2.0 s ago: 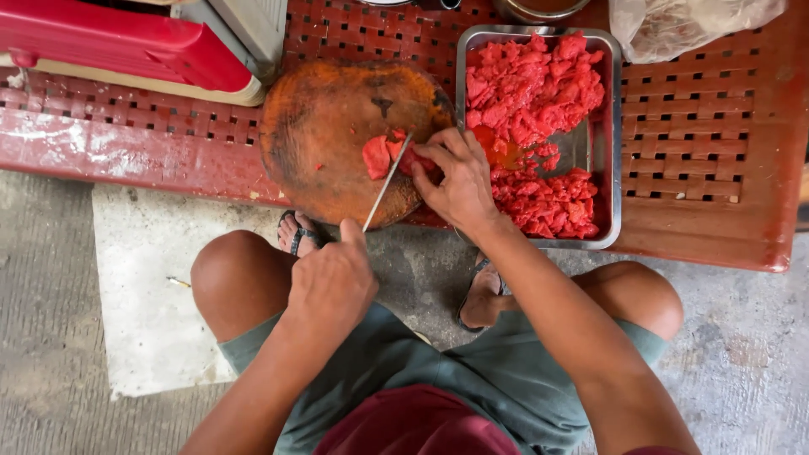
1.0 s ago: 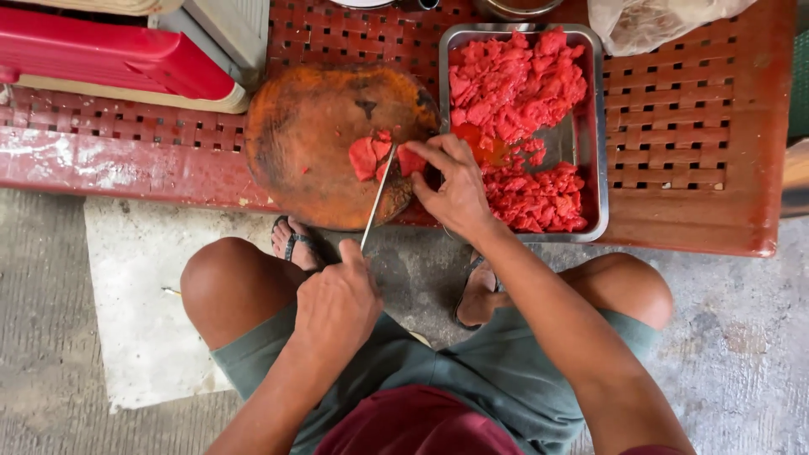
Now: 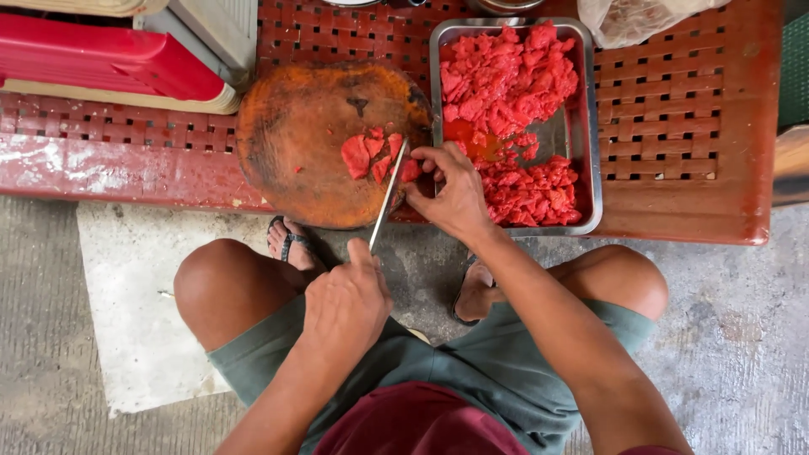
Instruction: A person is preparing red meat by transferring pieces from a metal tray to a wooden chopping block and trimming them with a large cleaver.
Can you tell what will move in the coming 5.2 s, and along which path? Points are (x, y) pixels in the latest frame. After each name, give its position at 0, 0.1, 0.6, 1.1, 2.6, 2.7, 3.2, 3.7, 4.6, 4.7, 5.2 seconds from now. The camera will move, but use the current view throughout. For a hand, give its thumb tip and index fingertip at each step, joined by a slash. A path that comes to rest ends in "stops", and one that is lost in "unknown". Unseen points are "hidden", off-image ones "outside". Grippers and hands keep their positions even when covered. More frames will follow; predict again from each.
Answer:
large steel cleaver with wooden handle: (386, 202) (390, 201) (353, 207) (309, 186) (331, 196) (326, 193) (325, 189) (339, 199) (285, 200) (286, 200) (351, 192)
small portion of red meat, cut into bits: (378, 155) (380, 154) (385, 154) (344, 159) (357, 156) (354, 154) (350, 160) (350, 157) (348, 161) (348, 161) (369, 157)
left hand: (374, 265)/(365, 273) (375, 262)/(368, 269) (357, 269)/(337, 272) (310, 249)/(299, 260) (331, 267)/(316, 268) (327, 260)/(315, 263) (325, 253)/(312, 256) (335, 263)/(326, 270) (303, 237)/(285, 229) (304, 228)/(323, 259) (367, 225)/(370, 239)
right hand: (409, 188)/(414, 158) (411, 186)/(416, 160) (413, 175)/(411, 148) (349, 175)/(347, 155) (351, 169)/(369, 149) (355, 165)/(368, 152) (351, 167)/(357, 161) (360, 171)/(361, 170) (332, 202)/(363, 122) (327, 199)/(358, 120) (340, 157)/(361, 122)

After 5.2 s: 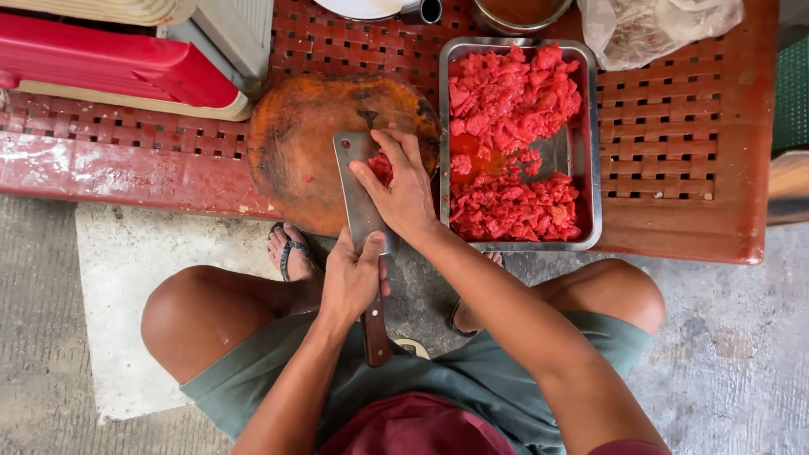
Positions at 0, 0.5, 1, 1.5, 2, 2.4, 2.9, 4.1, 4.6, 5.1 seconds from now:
large steel cleaver with wooden handle: (362, 202) (430, 193) (498, 204) (351, 154) (313, 152) (314, 153) (312, 153) (308, 147) stops
small portion of red meat, cut into bits: (380, 168) (457, 162) hidden hidden hidden hidden hidden hidden hidden hidden
left hand: (376, 235)/(380, 248) (448, 239)/(448, 245) (493, 250)/(478, 244) (357, 204)/(350, 228) (329, 200)/(326, 228) (330, 202)/(328, 231) (327, 204)/(325, 232) (330, 206)/(314, 227) stops
right hand: (352, 167)/(373, 134) (438, 153)/(447, 130) (538, 192)/(546, 179) (502, 180)/(514, 160) (464, 176)/(466, 169) (495, 176)/(486, 155) (516, 148)/(510, 124) (562, 135)/(567, 97) (562, 93)/(556, 80) (578, 90)/(580, 81)

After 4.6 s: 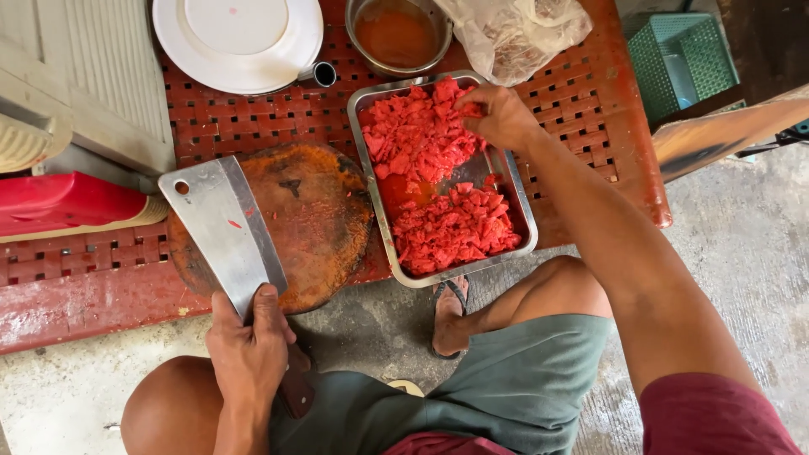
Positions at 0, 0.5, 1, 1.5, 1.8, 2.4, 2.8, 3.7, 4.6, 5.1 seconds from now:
larger chunk of red meat: hidden hidden hidden hidden hidden hidden hidden (456, 135) (447, 114) (362, 138)
right hand: (463, 123)/(455, 111) (477, 114)/(476, 106) (473, 127)/(467, 121) (480, 130)/(470, 120) (488, 169)/(474, 149) (481, 194)/(474, 186) (448, 241)/(439, 229) (457, 133)/(456, 137) (457, 107)/(459, 106) (376, 126)/(375, 120)

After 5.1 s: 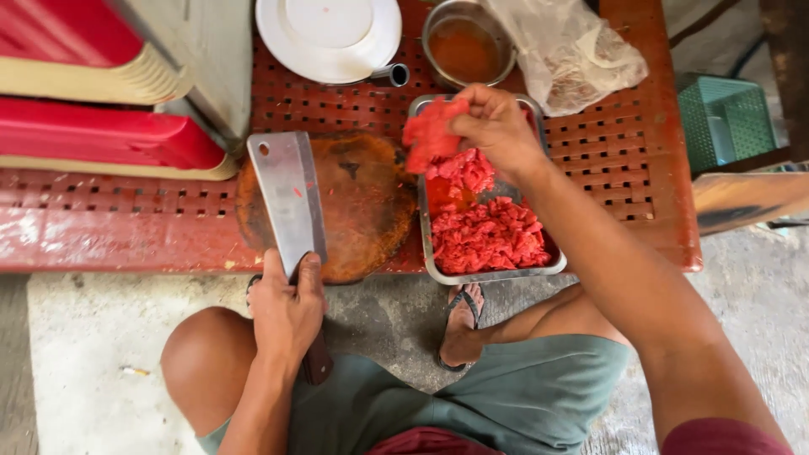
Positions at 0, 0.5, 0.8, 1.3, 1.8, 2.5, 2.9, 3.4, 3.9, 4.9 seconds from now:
large steel cleaver with wooden handle: (289, 206) (324, 219) (330, 219) (351, 224) (356, 195) (342, 254) (343, 238) (385, 221) (344, 264) (341, 255)
larger chunk of red meat: (432, 131) (368, 197) (362, 201) (367, 202) (360, 199) (384, 202) (376, 218) (373, 214) (376, 215) (348, 191)
left hand: (311, 259)/(297, 279) (327, 278)/(316, 284) (331, 282)/(322, 286) (351, 285)/(344, 289) (329, 248)/(321, 244) (340, 311)/(323, 319) (342, 296)/(330, 301) (362, 279)/(360, 278) (332, 333)/(305, 302) (332, 315)/(319, 325)
right hand: (447, 123)/(448, 117) (394, 194)/(399, 176) (372, 208)/(363, 181) (377, 194)/(376, 185) (375, 193)/(381, 185) (413, 188)/(413, 196) (402, 227)/(403, 231) (401, 224)/(406, 209) (408, 235)/(399, 204) (388, 251)/(393, 226)

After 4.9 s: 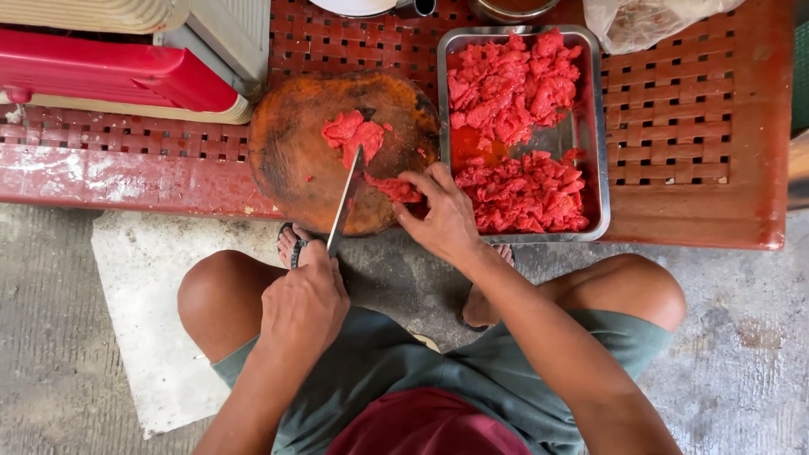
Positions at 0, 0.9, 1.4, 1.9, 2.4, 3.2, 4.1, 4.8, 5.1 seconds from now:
large steel cleaver with wooden handle: (345, 206) (383, 210) (263, 263) (301, 240) (287, 199) (265, 193) (270, 200) (324, 208) (316, 194)
larger chunk of red meat: (355, 136) (355, 136) (355, 136) (355, 136) (355, 136) (355, 136) (342, 138) (377, 158) (357, 164)
left hand: (333, 267)/(320, 275) (372, 266)/(361, 274) (264, 314)/(261, 310) (298, 314)/(289, 320) (298, 254)/(295, 278) (285, 248)/(280, 266) (283, 248)/(287, 279) (322, 260)/(315, 273) (320, 259)/(311, 262)
right hand: (397, 204)/(403, 177) (404, 203)/(409, 179) (316, 235)/(316, 202) (330, 212)/(322, 197) (366, 210)/(396, 159) (355, 213)/(370, 208) (358, 153)/(352, 120) (400, 135)/(403, 138) (366, 181)/(361, 153)

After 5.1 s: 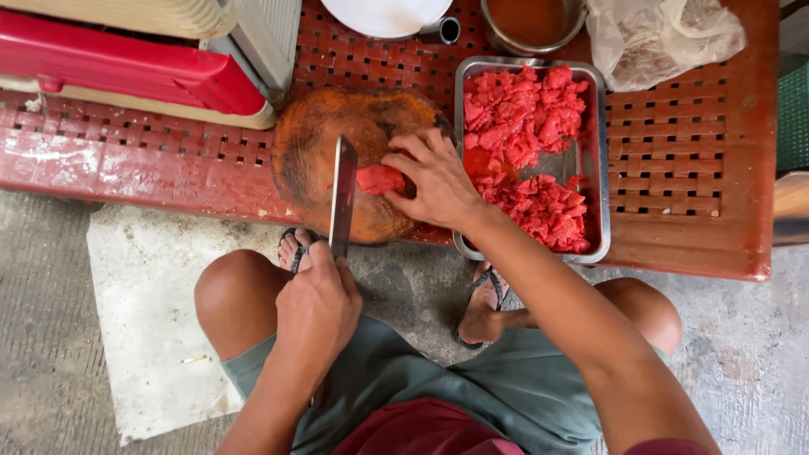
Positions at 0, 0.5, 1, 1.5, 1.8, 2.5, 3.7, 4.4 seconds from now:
large steel cleaver with wooden handle: (343, 205) (369, 200) (368, 201) (386, 183) (388, 185) (372, 217) (381, 224) (337, 223)
larger chunk of red meat: (382, 179) (380, 182) (380, 171) (399, 167) (401, 165) (402, 165) (396, 177) (383, 170)
left hand: (342, 268)/(333, 270) (366, 270)/(358, 267) (364, 273)/(357, 266) (371, 254)/(365, 251) (371, 255)/(365, 249) (355, 287)/(348, 286) (374, 285)/(364, 291) (341, 287)/(327, 292)
right hand: (390, 196)/(387, 169) (387, 199)/(388, 179) (404, 180)/(394, 173) (421, 172)/(415, 148) (399, 182)/(406, 170) (402, 185)/(405, 157) (408, 210)/(408, 187) (378, 195)/(396, 172)

